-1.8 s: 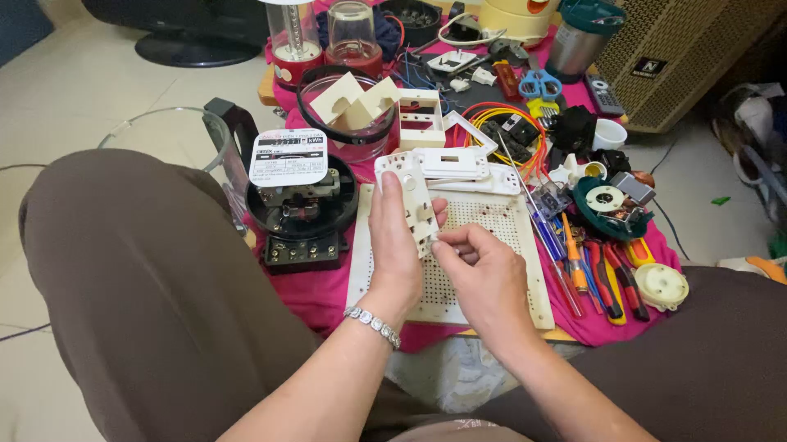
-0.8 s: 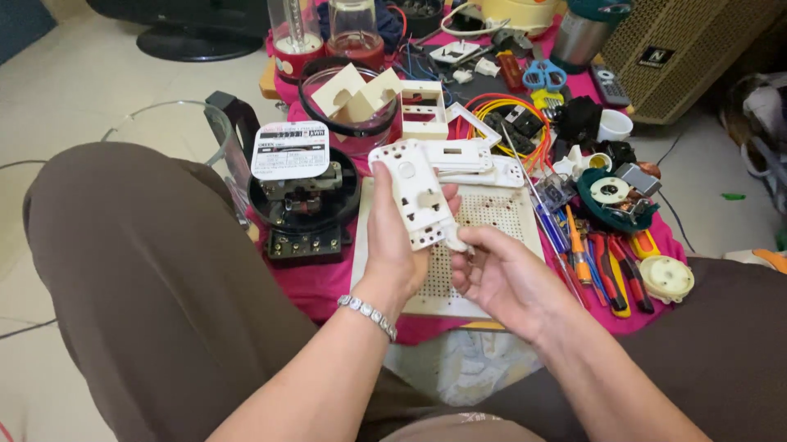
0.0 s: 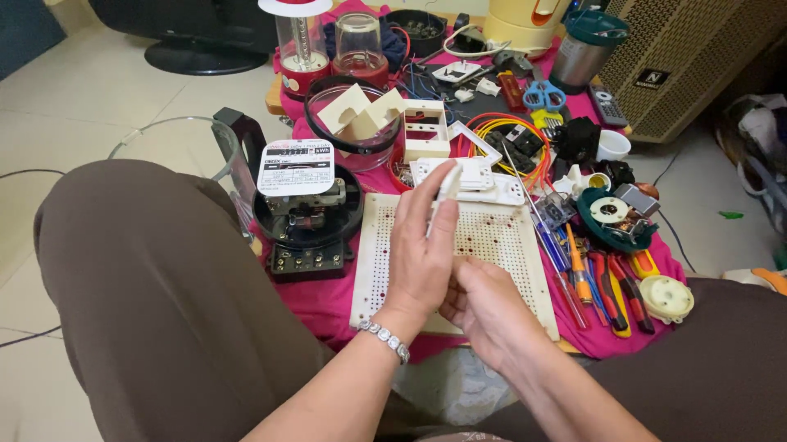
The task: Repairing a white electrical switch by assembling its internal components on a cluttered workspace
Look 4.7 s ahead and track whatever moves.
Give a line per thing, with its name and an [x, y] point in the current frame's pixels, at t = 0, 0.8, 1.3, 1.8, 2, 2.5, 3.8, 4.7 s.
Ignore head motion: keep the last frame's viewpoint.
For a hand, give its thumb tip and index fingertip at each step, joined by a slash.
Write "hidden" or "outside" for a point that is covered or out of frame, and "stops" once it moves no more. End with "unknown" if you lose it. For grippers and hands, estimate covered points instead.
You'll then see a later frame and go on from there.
white switch and socket plate: [445, 196] [412, 211] [417, 213] [408, 215] [406, 213] [409, 211] [422, 216] [454, 243]
small white wipe: [437, 259] [440, 258] [421, 263] [437, 256] [435, 258] [441, 259] hidden hidden
left hand: [450, 206]/[451, 166] [369, 184]/[409, 182] [375, 189]/[419, 192] [358, 186]/[408, 184] [358, 184]/[407, 183] [360, 181]/[406, 182] [379, 188]/[430, 184] [427, 194]/[459, 203]
right hand: [450, 260]/[441, 268] [440, 251]/[441, 258] [431, 266]/[429, 264] [440, 264]/[441, 257] [438, 258]/[439, 254] [443, 254]/[440, 252] [425, 258]/[424, 250] [449, 194]/[447, 180]

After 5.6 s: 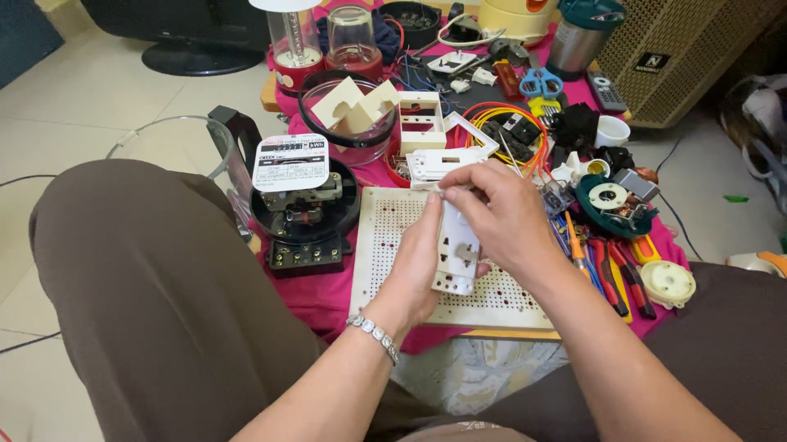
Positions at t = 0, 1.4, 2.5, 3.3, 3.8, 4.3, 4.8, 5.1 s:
white switch and socket plate: [456, 242] [458, 211] [471, 202] [465, 223] [459, 245] [456, 259] stops
small white wipe: hidden [468, 201] hidden hidden hidden hidden [479, 244] hidden
left hand: [431, 192]/[469, 209] [453, 188]/[463, 174] [470, 202]/[476, 186] [476, 200]/[482, 198] [464, 206]/[464, 217] [481, 231]/[461, 237] [488, 235]/[444, 204] [486, 243]/[448, 214]
right hand: [449, 195]/[443, 186] [472, 196]/[470, 194] [480, 204]/[479, 201] [471, 211]/[472, 205] [498, 208]/[496, 204] [479, 219]/[471, 214] [479, 223]/[469, 213] [479, 221]/[470, 221]

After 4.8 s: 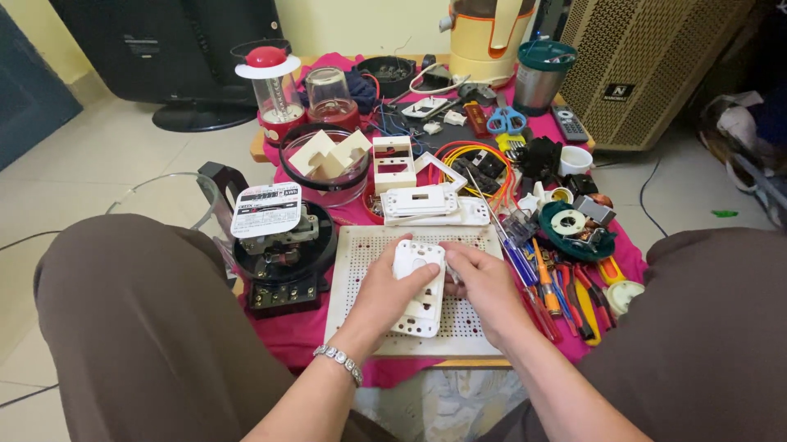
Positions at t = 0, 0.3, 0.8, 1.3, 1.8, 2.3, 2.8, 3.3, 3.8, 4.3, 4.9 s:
white switch and socket plate: [421, 289] [423, 291] [414, 284] [431, 290] [425, 282] [408, 275] [395, 268] [394, 268] [421, 288] [423, 279] [431, 276]
small white wipe: [451, 275] hidden hidden hidden hidden [435, 285] [425, 299] [420, 307] [444, 275] [444, 258] [445, 236]
left hand: [450, 267]/[415, 239] [451, 274]/[421, 248] [431, 253]/[394, 249] [450, 263]/[418, 245] [429, 245]/[408, 241] [407, 242]/[386, 231] [397, 234]/[376, 230] [396, 235]/[371, 233] [426, 255]/[398, 241] [427, 238]/[434, 239] [425, 236]/[447, 247]
right hand: [449, 255]/[441, 246] [451, 252]/[445, 253] [434, 257]/[431, 258] [467, 240]/[466, 227] [441, 248]/[445, 232] [424, 268]/[430, 260] [416, 282]/[418, 285] [415, 290]/[416, 294] [434, 255]/[438, 260] [437, 249]/[437, 243] [449, 236]/[453, 226]

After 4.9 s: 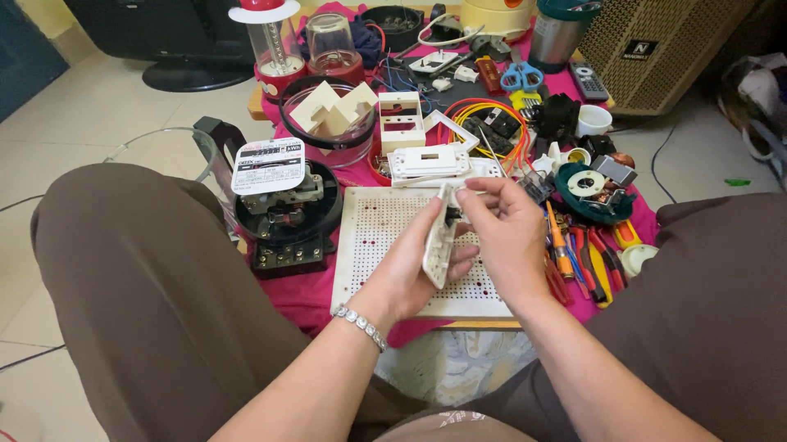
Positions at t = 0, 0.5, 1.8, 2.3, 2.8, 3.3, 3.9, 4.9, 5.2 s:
left hand: [435, 194]/[455, 208] [437, 198]/[442, 187] [423, 196]/[464, 207] [434, 201]/[466, 212] [433, 202]/[468, 218] [430, 199]/[468, 213] [424, 193]/[457, 208] [420, 191]/[455, 201] [414, 186]/[436, 178]
right hand: [459, 195]/[464, 185] [446, 213]/[443, 202] [469, 192]/[469, 176] [455, 206]/[461, 188] [461, 204]/[467, 186] [470, 199]/[465, 187] [470, 199]/[474, 187] [475, 198]/[478, 187] [445, 219]/[447, 214]

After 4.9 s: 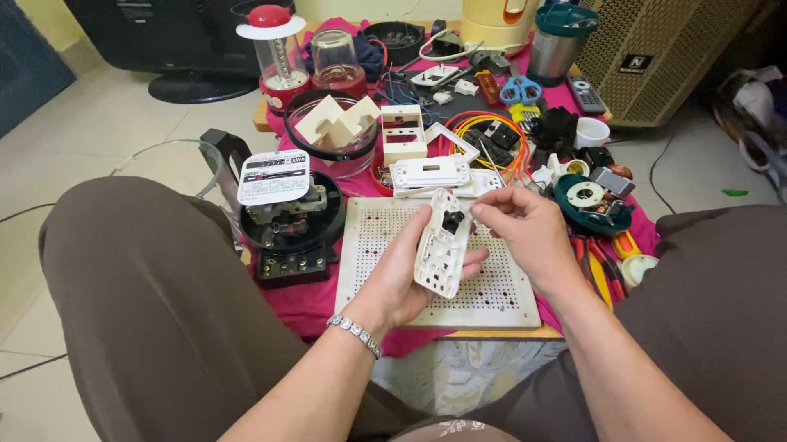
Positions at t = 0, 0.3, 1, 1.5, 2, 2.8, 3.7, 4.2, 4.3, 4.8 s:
small white wipe: [470, 214] [465, 215] [455, 218] [453, 224] [451, 230] [447, 239] [447, 237] hidden hidden hidden
left hand: [423, 204]/[457, 214] [416, 200]/[438, 191] [414, 197]/[449, 204] [412, 201]/[437, 203] [431, 208]/[441, 190] [421, 210]/[433, 200] [412, 207]/[436, 211] [443, 212]/[450, 201] [449, 217]/[457, 198] [435, 209]/[446, 192]
right hand: [477, 212]/[479, 201] [447, 232]/[449, 227] [460, 225]/[460, 207] [457, 228]/[455, 214] [460, 235]/[457, 227] [449, 238]/[455, 228] [445, 245]/[442, 233] [473, 235]/[469, 239] [471, 239]/[467, 243] [458, 235]/[460, 229]

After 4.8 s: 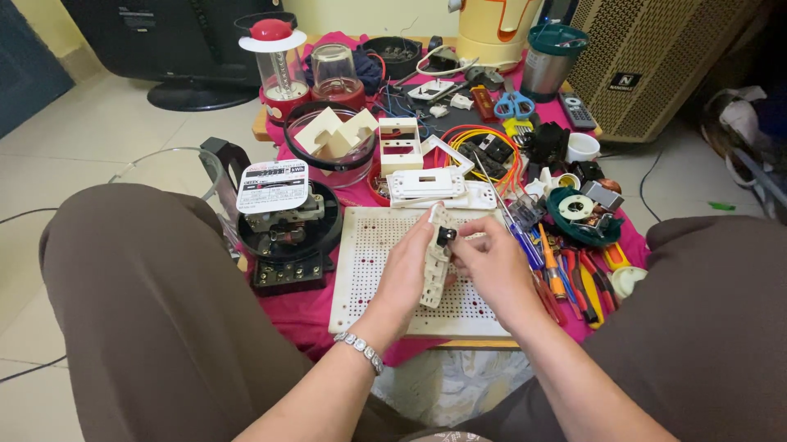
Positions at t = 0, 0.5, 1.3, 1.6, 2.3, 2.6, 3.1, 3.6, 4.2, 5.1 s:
white switch and socket plate: [437, 255] [431, 257] [430, 247] [435, 245] [434, 249] [429, 261] [425, 255] [411, 247] [426, 248] [428, 229]
small white wipe: hidden hidden hidden hidden hidden hidden [441, 258] [424, 269] [438, 269] hidden
left hand: [428, 219]/[439, 202] [425, 218]/[431, 202] [427, 222]/[437, 200] [433, 228]/[444, 206] [433, 224]/[443, 207] [431, 226]/[442, 211] [408, 221]/[424, 228] [380, 211]/[412, 217] [415, 215]/[417, 201] [417, 214]/[422, 193]
right hand: [450, 243]/[453, 237] [447, 259]/[445, 253] [434, 252]/[437, 244] [444, 256]/[442, 252] [444, 259]/[440, 254] [441, 262]/[440, 262] [439, 246]/[441, 255] [429, 266]/[428, 258] [432, 260]/[437, 263] [426, 261]/[426, 265]

